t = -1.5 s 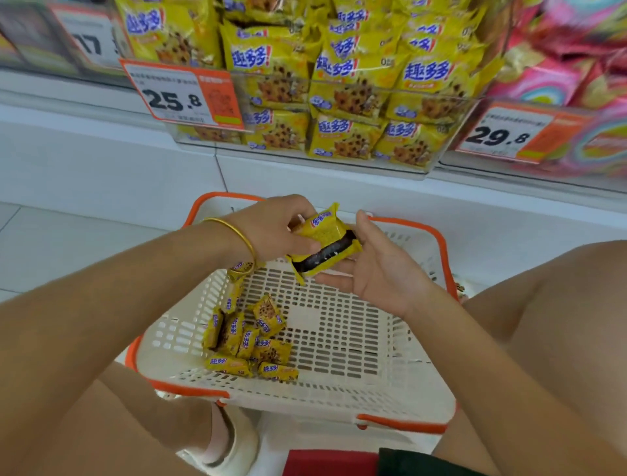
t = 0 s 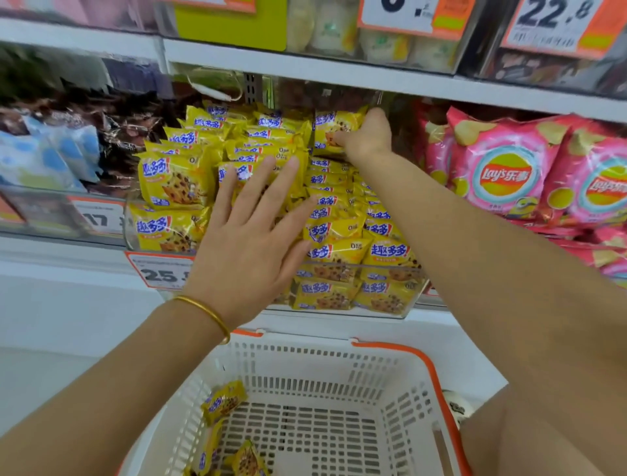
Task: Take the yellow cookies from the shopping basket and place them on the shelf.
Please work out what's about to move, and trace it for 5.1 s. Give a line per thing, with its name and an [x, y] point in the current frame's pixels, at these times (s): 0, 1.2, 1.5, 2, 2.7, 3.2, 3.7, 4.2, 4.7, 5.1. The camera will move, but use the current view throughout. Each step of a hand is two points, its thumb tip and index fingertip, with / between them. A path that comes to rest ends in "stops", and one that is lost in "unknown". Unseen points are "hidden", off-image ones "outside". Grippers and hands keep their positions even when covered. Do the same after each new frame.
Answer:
yellow cookie packet: [336, 133] hidden hidden hidden [344, 159] hidden hidden hidden hidden hidden
yellow cookie packet: [247, 459] [247, 459] [243, 469] [240, 467] [385, 280] [333, 142] [332, 144] hidden hidden hidden
yellow cookie packet: [209, 449] [209, 449] [209, 449] [209, 449] [209, 449] [209, 449] [209, 449] [212, 441] [215, 434] [263, 399]
left hand: [308, 236]/[308, 201] [192, 444]/[194, 422] outside/[146, 471] outside [358, 263]/[340, 231] [325, 268]/[318, 227] [324, 268]/[320, 228] [208, 425]/[224, 399] [214, 454]/[219, 444] [256, 404]/[263, 375]
right hand: [333, 130]/[357, 120] [255, 414]/[244, 406] outside/[253, 436] [238, 474]/[247, 461] [397, 291]/[386, 268] [327, 138]/[355, 127] [331, 153]/[370, 126] [268, 398]/[268, 399] [315, 446]/[315, 444] [309, 398]/[305, 416]

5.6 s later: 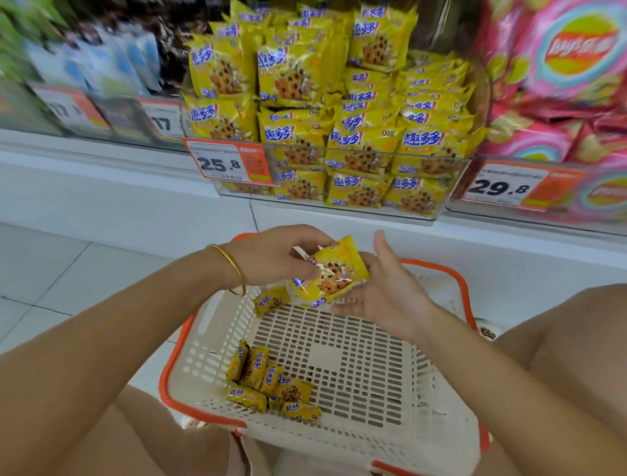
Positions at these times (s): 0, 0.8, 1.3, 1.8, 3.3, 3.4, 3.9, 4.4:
yellow cookie packet: [328, 274] [381, 29] [371, 46] [376, 44] [376, 44] [376, 44] hidden hidden
yellow cookie packet: [271, 299] [271, 299] [271, 299] [271, 299] [347, 241] [368, 192] [377, 51] [379, 52]
left hand: [321, 271]/[338, 245] [332, 126]/[334, 96] [329, 130]/[332, 104] [252, 278]/[261, 265] [344, 198]/[339, 204] [350, 141]/[351, 140] [339, 137]/[335, 114] [330, 132]/[329, 115]
right hand: [367, 232]/[324, 259] [374, 29]/[409, 7] [366, 53]/[406, 21] [289, 263]/[287, 255] [356, 233]/[358, 216] [375, 182]/[384, 163] [383, 35]/[393, 11] [405, 46]/outside

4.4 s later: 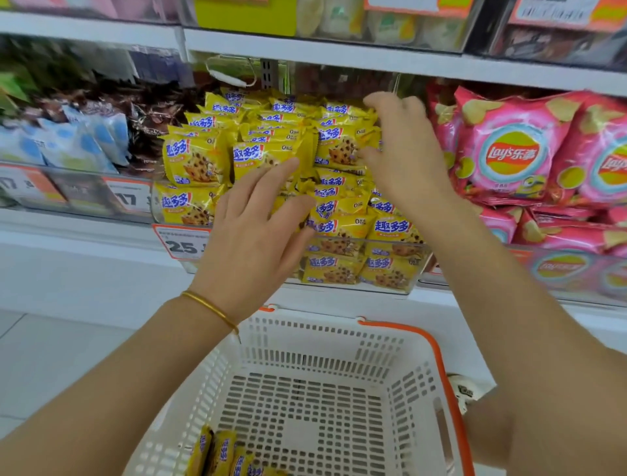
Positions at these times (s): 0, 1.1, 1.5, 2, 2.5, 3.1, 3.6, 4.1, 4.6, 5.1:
yellow cookie packet: hidden outside [290, 432] [363, 294] [353, 147] [344, 150] stops
yellow cookie packet: outside outside outside outside outside outside outside outside [307, 384] [368, 312]
left hand: [307, 225]/[304, 206] [235, 404]/[247, 382] [276, 394]/[271, 362] [365, 259]/[352, 248] [314, 217]/[312, 197] [304, 218]/[310, 206] [239, 378]/[249, 373] [239, 382]/[249, 379] [313, 369]/[309, 348] [360, 274]/[360, 271]
right hand: [370, 146]/[364, 100] outside [292, 410]/[284, 422] [355, 297]/[364, 272] [354, 146]/[361, 121] [367, 157]/[367, 106] [269, 425]/[262, 411] outside [311, 385]/[301, 373] [366, 317]/[361, 297]

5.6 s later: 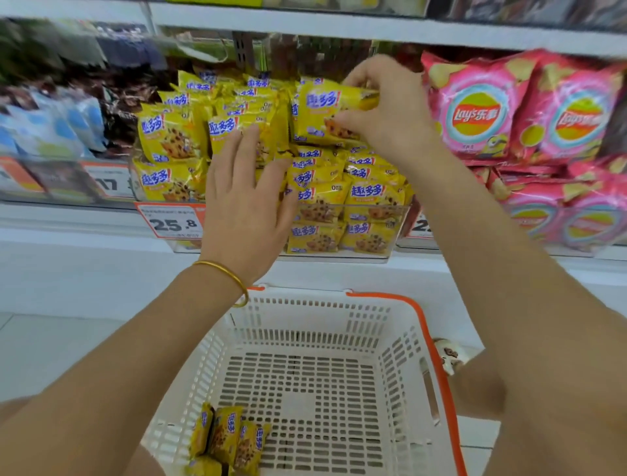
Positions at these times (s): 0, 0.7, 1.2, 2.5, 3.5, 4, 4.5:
yellow cookie packet: [333, 113] [312, 126] [308, 131] hidden hidden hidden hidden
yellow cookie packet: [225, 434] [225, 434] [225, 434] [242, 392] [304, 123] [314, 131] [309, 139]
left hand: [288, 189]/[280, 168] [291, 191]/[282, 165] [272, 205]/[274, 182] [220, 346]/[228, 328] [278, 160]/[261, 125] [276, 168]/[269, 136] [270, 183]/[276, 161]
right hand: [331, 110]/[345, 84] [313, 118]/[318, 93] [342, 134]/[342, 95] [245, 394]/[243, 387] [314, 132]/[326, 102] [320, 125]/[320, 95] [315, 147]/[323, 96]

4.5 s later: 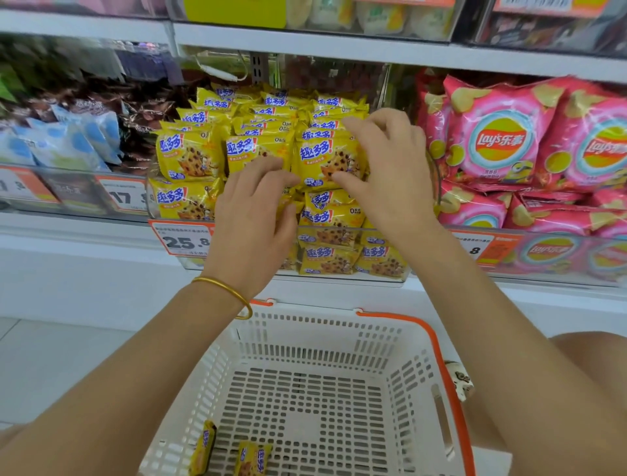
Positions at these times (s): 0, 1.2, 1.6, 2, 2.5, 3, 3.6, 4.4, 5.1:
yellow cookie packet: [252, 459] outside [286, 415] [328, 302] [332, 160] [329, 177] stops
yellow cookie packet: outside outside outside outside outside outside outside [220, 468] [244, 322]
left hand: [288, 205]/[294, 182] [219, 380]/[229, 369] [267, 368]/[267, 347] [328, 276]/[327, 272] [288, 182]/[286, 153] [295, 206]/[307, 178] [267, 277]/[278, 268] [176, 389]/[188, 380] [251, 308]/[249, 276]
right hand: [334, 169]/[344, 119] outside/[257, 454] [291, 412]/[287, 401] [336, 295]/[340, 278] [342, 160]/[346, 137] [340, 173]/[333, 151] [328, 230]/[314, 209] [232, 475]/[237, 439] [257, 325]/[257, 303]

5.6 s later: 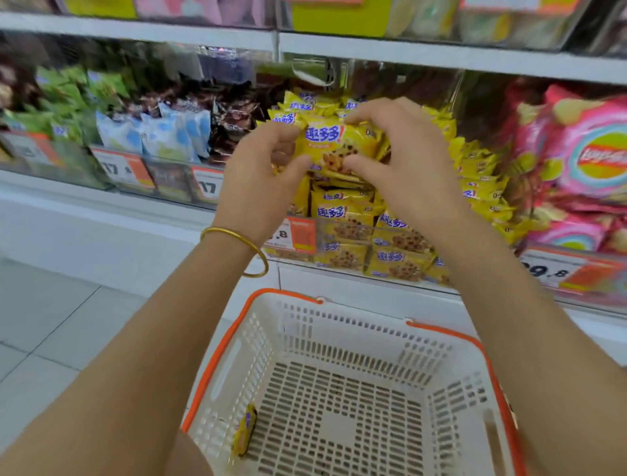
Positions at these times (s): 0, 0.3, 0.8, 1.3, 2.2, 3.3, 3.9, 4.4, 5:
yellow cookie packet: [336, 149] [346, 161] [351, 165] [345, 167] hidden [342, 176] stops
yellow cookie packet: [244, 430] [244, 430] [244, 430] [244, 430] [244, 430] [295, 358] [391, 242] [309, 173] [310, 108]
left hand: [306, 153]/[303, 129] [291, 177]/[300, 168] [283, 186]/[289, 179] [313, 181]/[306, 177] [219, 359]/[234, 355] [301, 342]/[287, 323] [420, 236]/[391, 220] [286, 157]/[284, 143] [246, 187]/[273, 186]
right hand: [344, 157]/[346, 118] [354, 161]/[352, 132] [368, 161]/[360, 137] [358, 164]/[353, 137] [263, 443]/[254, 410] [304, 368]/[327, 351] [410, 246]/[415, 218] [315, 179]/[319, 140] [311, 112]/[322, 77]

